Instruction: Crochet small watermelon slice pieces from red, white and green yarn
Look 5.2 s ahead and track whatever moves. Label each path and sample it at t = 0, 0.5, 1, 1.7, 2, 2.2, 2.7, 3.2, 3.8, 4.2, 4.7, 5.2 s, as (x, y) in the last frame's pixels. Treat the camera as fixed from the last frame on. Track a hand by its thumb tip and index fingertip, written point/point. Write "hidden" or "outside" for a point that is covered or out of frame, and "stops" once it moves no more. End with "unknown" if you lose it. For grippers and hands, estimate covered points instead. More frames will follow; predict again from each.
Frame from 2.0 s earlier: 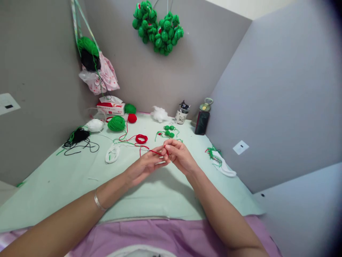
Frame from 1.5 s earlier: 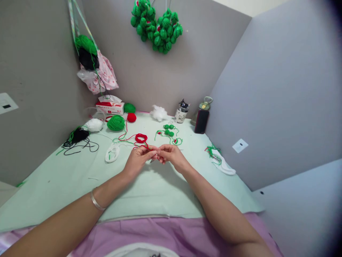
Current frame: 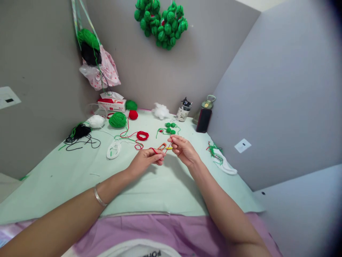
red yarn strand with small crochet piece: (162, 149) (161, 153) (158, 155) (161, 152) (161, 148) (161, 147) (160, 149) (150, 143) (151, 143) (154, 144) (159, 163) (158, 165)
yellow-handled crochet hook: (169, 148) hidden hidden hidden hidden hidden hidden (170, 148) (166, 150) (169, 147) (183, 171) (184, 184)
left hand: (165, 155)/(164, 156) (163, 150)/(163, 148) (161, 150)/(160, 147) (162, 151)/(158, 155) (161, 152)/(158, 151) (162, 153)/(161, 151) (160, 151)/(159, 153) (152, 140)/(149, 143) (154, 141)/(151, 143) (157, 142)/(154, 146) (159, 164)/(158, 166) (158, 164)/(157, 168)
right hand: (171, 138)/(170, 137) (161, 150)/(163, 152) (159, 159)/(157, 161) (160, 151)/(161, 152) (161, 148)/(163, 149) (159, 149)/(162, 149) (159, 148)/(160, 151) (175, 150)/(170, 149) (166, 150)/(162, 151) (168, 146)/(166, 143) (190, 172)/(181, 168) (179, 184)/(174, 177)

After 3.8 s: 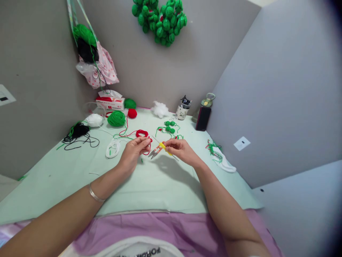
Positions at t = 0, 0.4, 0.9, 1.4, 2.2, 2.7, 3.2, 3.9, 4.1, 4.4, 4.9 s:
red yarn strand with small crochet piece: (150, 141) (153, 143) (158, 161) (157, 163) (161, 169) (164, 173) (167, 176) (166, 176) (165, 175) (166, 174) (168, 171)
yellow-handled crochet hook: (166, 148) (169, 146) (183, 169) (183, 182) (183, 196) (192, 176) (191, 167) (187, 172) (188, 174) (191, 174) (194, 179)
left hand: (153, 140)/(150, 142) (156, 141)/(153, 144) (159, 162)/(158, 165) (157, 163)/(156, 167) (163, 168)/(161, 176) (165, 173)/(163, 182) (165, 176)/(165, 188) (168, 177)/(168, 182) (165, 174)/(161, 180) (145, 150)/(159, 155) (163, 163)/(171, 156)
right hand: (166, 148)/(161, 149) (168, 145)/(165, 141) (189, 170)/(181, 167) (178, 182)/(173, 175) (172, 186)/(164, 172) (185, 173)/(172, 176) (189, 164)/(178, 174) (177, 170)/(171, 172) (175, 171)/(167, 172) (177, 170)/(167, 173) (178, 173)/(171, 173)

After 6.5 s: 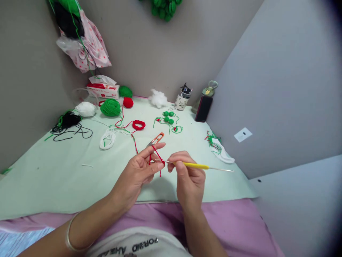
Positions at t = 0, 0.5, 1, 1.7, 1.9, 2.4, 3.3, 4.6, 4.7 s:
yellow-handled crochet hook: (193, 166) (185, 184) (197, 169) (195, 170) (176, 190) (199, 164) (195, 166) (184, 183) (176, 189)
left hand: (168, 162)/(165, 143) (168, 161)/(167, 147) (163, 158)/(164, 146) (169, 161)/(171, 151) (167, 159)/(168, 148) (164, 159)/(166, 154) (166, 159)/(163, 143) (167, 159)/(169, 149) (167, 159)/(169, 149)
right hand: (178, 160)/(171, 161) (171, 165)/(165, 158) (179, 165)/(169, 163) (176, 162)/(168, 161) (167, 169)/(159, 162) (186, 159)/(178, 161) (177, 161)/(169, 160) (168, 168)/(161, 161) (167, 169)/(161, 161)

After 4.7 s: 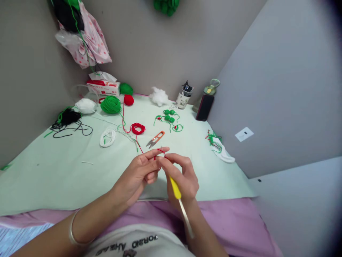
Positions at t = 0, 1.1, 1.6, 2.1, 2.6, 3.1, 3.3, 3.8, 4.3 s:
red yarn strand with small crochet piece: (162, 158) (162, 157) (162, 157) (165, 161) (162, 162) (163, 163) (161, 161) (167, 163) (162, 158)
yellow-handled crochet hook: (175, 188) (195, 164) (201, 169) (193, 159) (181, 183) (200, 167) (174, 197) (195, 170) (200, 165)
left hand: (167, 157)/(169, 147) (166, 156)/(165, 156) (168, 159)/(164, 159) (169, 164)/(163, 138) (167, 164)/(158, 135) (165, 157)/(163, 142) (167, 161)/(161, 140) (171, 163)/(170, 150) (164, 157)/(165, 149)
right hand: (167, 167)/(161, 159) (183, 159)/(174, 159) (184, 161)/(176, 160) (184, 155)/(175, 158) (167, 166)/(160, 160) (183, 163)/(174, 161) (165, 174)/(156, 166) (176, 161)/(168, 160) (187, 159)/(180, 159)

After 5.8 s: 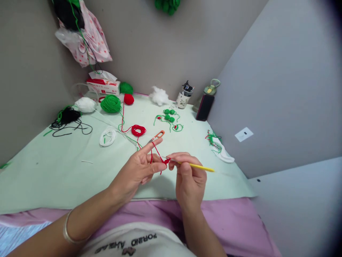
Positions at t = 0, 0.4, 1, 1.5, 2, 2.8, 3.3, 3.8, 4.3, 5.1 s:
yellow-handled crochet hook: (199, 167) (178, 183) (199, 182) (202, 168) (195, 170) (196, 163) (195, 165) (199, 160) (197, 160) (196, 175)
left hand: (173, 164)/(163, 138) (169, 165)/(154, 132) (164, 156)/(159, 135) (166, 158)/(164, 144) (168, 163)/(163, 142) (169, 164)/(169, 146) (171, 160)/(169, 146) (167, 163)/(168, 146) (167, 164)/(167, 147) (165, 160)/(167, 150)
right hand: (183, 161)/(175, 161) (168, 167)/(163, 159) (178, 171)/(168, 166) (188, 163)/(178, 163) (175, 165)/(167, 163) (184, 160)/(175, 161) (180, 161)/(172, 160) (188, 157)/(179, 160) (186, 157)/(176, 160) (177, 166)/(172, 161)

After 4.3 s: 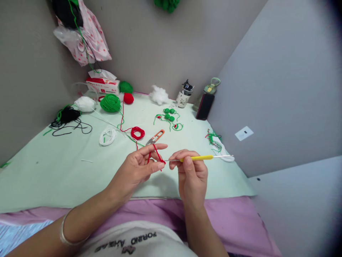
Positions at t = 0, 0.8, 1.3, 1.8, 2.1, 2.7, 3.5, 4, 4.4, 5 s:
yellow-handled crochet hook: (197, 158) (196, 174) (192, 160) (190, 159) (179, 186) (195, 184) (199, 162) (181, 186) (197, 161) (198, 166)
left hand: (167, 162)/(167, 145) (165, 159)/(167, 149) (167, 161)/(167, 144) (166, 161)/(167, 145) (167, 158)/(165, 142) (162, 155)/(161, 136) (163, 154)/(166, 143) (167, 156)/(168, 146) (164, 156)/(165, 146) (164, 155)/(166, 148)
right hand: (186, 156)/(176, 159) (177, 164)/(172, 159) (176, 157)/(170, 156) (176, 156)/(170, 156) (168, 165)/(162, 159) (174, 173)/(166, 165) (183, 158)/(173, 158) (168, 167)/(162, 160) (185, 157)/(177, 158) (180, 159)/(174, 156)

